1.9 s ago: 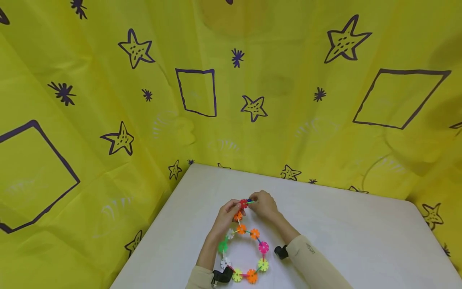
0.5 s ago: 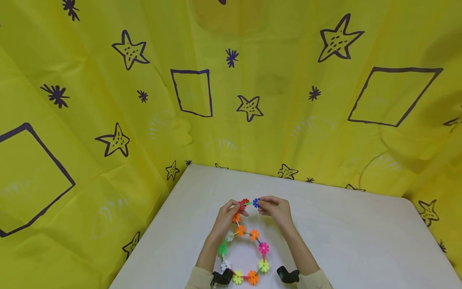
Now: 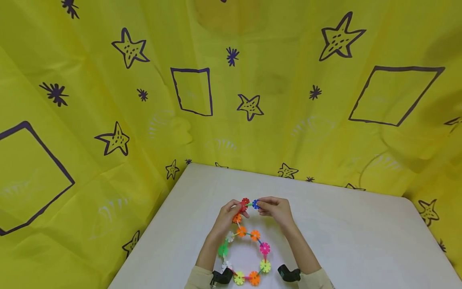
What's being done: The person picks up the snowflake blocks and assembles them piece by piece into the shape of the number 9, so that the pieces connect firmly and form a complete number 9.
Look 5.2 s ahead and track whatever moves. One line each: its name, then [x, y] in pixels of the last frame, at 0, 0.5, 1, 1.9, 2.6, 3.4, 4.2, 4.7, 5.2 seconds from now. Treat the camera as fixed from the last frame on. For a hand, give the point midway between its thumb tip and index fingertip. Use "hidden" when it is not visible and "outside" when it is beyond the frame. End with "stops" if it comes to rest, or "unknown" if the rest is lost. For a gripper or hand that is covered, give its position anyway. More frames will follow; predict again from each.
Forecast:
left hand: [246, 208] [245, 207] [242, 206] [241, 206] [242, 201] [246, 201] [248, 203] [246, 202] [235, 220]

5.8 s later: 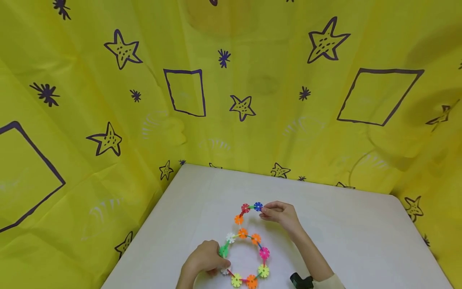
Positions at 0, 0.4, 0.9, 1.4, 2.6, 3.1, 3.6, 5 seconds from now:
colorful snowflake block number 9: [243, 242] [246, 240] [246, 230] [248, 220] [254, 202] [258, 200] [263, 201] [266, 202]
left hand: [227, 264] [228, 255] [229, 229] [226, 215] [231, 196] [238, 190] [240, 187] [256, 178]
right hand: [266, 210] [272, 210] [278, 209] [284, 214] [286, 219] [286, 221] [284, 227] [273, 230]

